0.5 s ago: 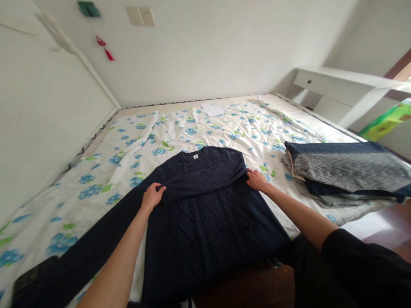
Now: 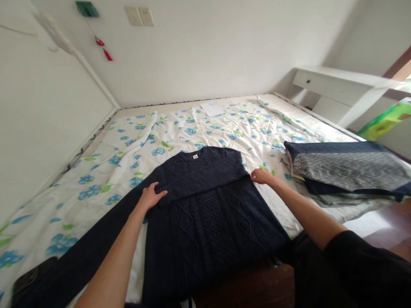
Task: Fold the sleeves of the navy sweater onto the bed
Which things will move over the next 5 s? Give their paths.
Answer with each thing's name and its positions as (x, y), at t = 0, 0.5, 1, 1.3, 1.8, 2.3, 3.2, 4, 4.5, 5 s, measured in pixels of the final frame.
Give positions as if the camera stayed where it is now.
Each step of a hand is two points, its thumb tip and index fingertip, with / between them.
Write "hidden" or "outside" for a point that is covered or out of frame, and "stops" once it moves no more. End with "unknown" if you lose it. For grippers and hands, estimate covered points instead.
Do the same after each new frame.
left hand: (166, 190)/(159, 185) (169, 202)/(173, 200) (164, 192)/(162, 190) (161, 194)/(159, 194) (157, 191)/(154, 188) (162, 200)/(157, 194) (169, 202)/(172, 196) (170, 203)/(171, 198) (169, 204)/(171, 198) (168, 210)/(171, 200)
right hand: (252, 179)/(249, 178) (249, 175)/(244, 172) (245, 172)/(246, 174) (238, 161)/(234, 156) (239, 160)/(239, 155) (241, 166)/(244, 168) (249, 176)/(245, 171) (249, 168)/(248, 168) (230, 168)/(235, 159) (231, 165)/(237, 158)

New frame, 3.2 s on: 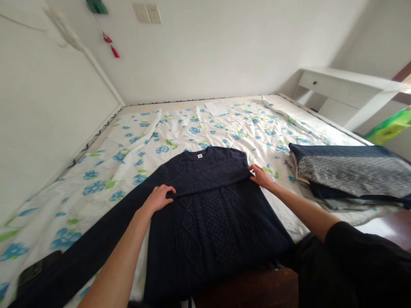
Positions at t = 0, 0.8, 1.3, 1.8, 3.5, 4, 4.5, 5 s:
navy cable-knit sweater: (213, 212) (214, 213) (211, 212) (212, 211) (216, 216) (225, 231) (215, 215) (213, 212)
left hand: (172, 200)/(175, 195) (173, 201)/(174, 196) (172, 203)/(174, 196) (170, 208)/(174, 198) outside (83, 115)/(56, 75) (164, 212)/(167, 203) (164, 201)/(167, 198)
right hand: (253, 177)/(249, 172) (253, 169)/(252, 169) (234, 168)/(238, 160) (235, 165)/(240, 158) (255, 211)/(249, 199) (253, 207)/(248, 196) (252, 198)/(247, 192) (252, 175)/(251, 173)

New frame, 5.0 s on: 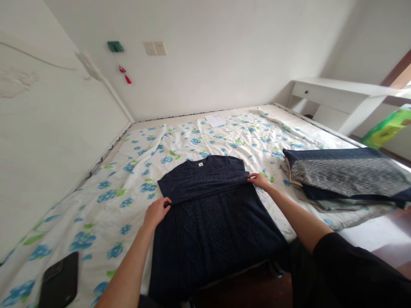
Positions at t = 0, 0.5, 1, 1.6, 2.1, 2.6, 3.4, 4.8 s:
left hand: (168, 206)/(171, 204) (161, 212)/(164, 210) (167, 190)/(163, 194) (168, 195)/(165, 193) (172, 209)/(174, 210) (176, 205)/(173, 209) (173, 210)/(172, 209) (170, 189)/(164, 183)
right hand: (248, 180)/(248, 178) (246, 180)/(245, 178) (242, 173)/(243, 168) (242, 176)/(244, 169) (248, 182)/(247, 172) (220, 174)/(219, 174) (209, 189)/(207, 180) (230, 182)/(229, 172)

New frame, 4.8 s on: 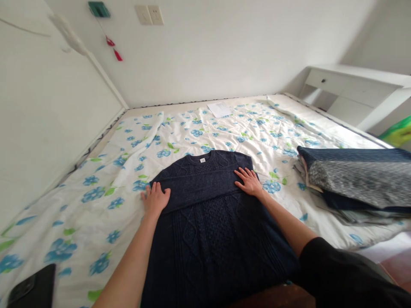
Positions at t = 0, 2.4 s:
left hand: (167, 188)/(160, 181) (162, 233)/(148, 220)
right hand: (235, 182)/(234, 171) (258, 208)/(260, 205)

